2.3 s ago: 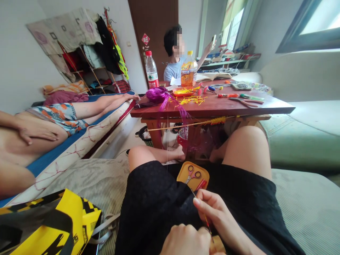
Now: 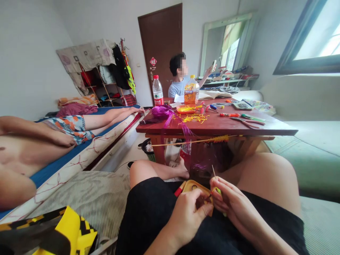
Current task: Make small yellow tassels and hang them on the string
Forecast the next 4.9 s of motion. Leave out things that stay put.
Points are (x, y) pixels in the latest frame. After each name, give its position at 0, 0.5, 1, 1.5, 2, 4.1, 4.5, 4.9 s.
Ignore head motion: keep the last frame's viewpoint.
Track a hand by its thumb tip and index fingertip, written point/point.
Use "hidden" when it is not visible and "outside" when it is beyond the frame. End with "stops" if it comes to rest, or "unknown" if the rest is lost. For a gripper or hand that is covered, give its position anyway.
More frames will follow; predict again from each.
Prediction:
pink-handled scissors: hidden hidden hidden (224, 218) (207, 224) (206, 211) (208, 205) (197, 193)
green-handled needle tool: (218, 193) (213, 197) (208, 201) (204, 204) stops
small yellow tassel: (211, 198) (180, 203) (183, 207) (188, 196) (194, 200) (197, 196) (192, 195) (193, 198)
left hand: (214, 204)/(217, 203) (176, 187)/(173, 192) (182, 192)/(181, 204) (185, 195)/(182, 206) (189, 199)/(187, 208) (192, 189)/(196, 194) (189, 186)/(193, 190) (181, 183)/(180, 192)
right hand: (212, 180)/(215, 191) (192, 197)/(193, 194) (193, 197)/(193, 193) (220, 219)/(224, 223) (203, 226)/(200, 227) (200, 207)/(204, 220) (203, 200)/(208, 214) (195, 189)/(195, 184)

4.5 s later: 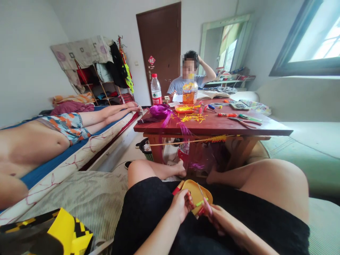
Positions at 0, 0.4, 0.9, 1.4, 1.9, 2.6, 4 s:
pink-handled scissors: (206, 204) (195, 192) (191, 195) stops
red lighter: (201, 211) (201, 211) (204, 208) (207, 204) (203, 213) (204, 216) (205, 213)
small yellow tassel: (190, 194) (191, 197) (193, 203) (196, 211) (197, 211) (198, 212) (199, 209)
left hand: (187, 184)/(191, 189) (179, 182)/(178, 191) (180, 189)/(178, 199) (191, 202)/(190, 216) (194, 206)/(193, 220) stops
right hand: (201, 198)/(206, 212) (193, 188)/(193, 183) (197, 208)/(195, 206) (202, 214)/(197, 207) (202, 201)/(204, 225) (204, 204)/(204, 226) (205, 203)/(204, 226)

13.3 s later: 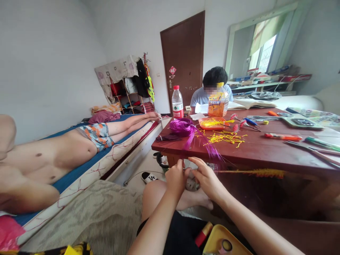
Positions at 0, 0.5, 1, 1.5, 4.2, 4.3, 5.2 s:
left hand: (189, 169)/(185, 166) (198, 167)/(198, 162) (179, 153)/(184, 160) (198, 198)/(193, 190) outside outside (176, 135)/(175, 134)
right hand: (194, 171)/(187, 159) (207, 158)/(200, 151) (241, 145)/(241, 150) (296, 239)/outside unknown

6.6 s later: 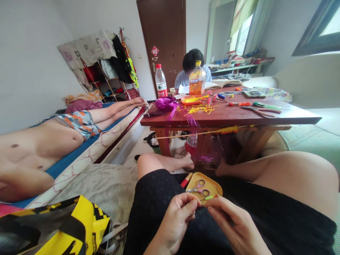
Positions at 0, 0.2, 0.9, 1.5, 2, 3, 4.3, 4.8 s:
left hand: (200, 199)/(201, 206) (201, 200)/(202, 211) (202, 200)/(202, 211) (203, 202)/(202, 213) (205, 203)/(203, 215) (202, 201)/(200, 213) (194, 195)/(195, 211) (194, 193)/(194, 210)
right hand: (207, 211)/(202, 213) (206, 212)/(200, 212) (205, 210)/(204, 220) (206, 212)/(208, 224) (206, 211)/(208, 223) (207, 210)/(208, 222) (203, 203)/(202, 211) (233, 193)/(230, 196)

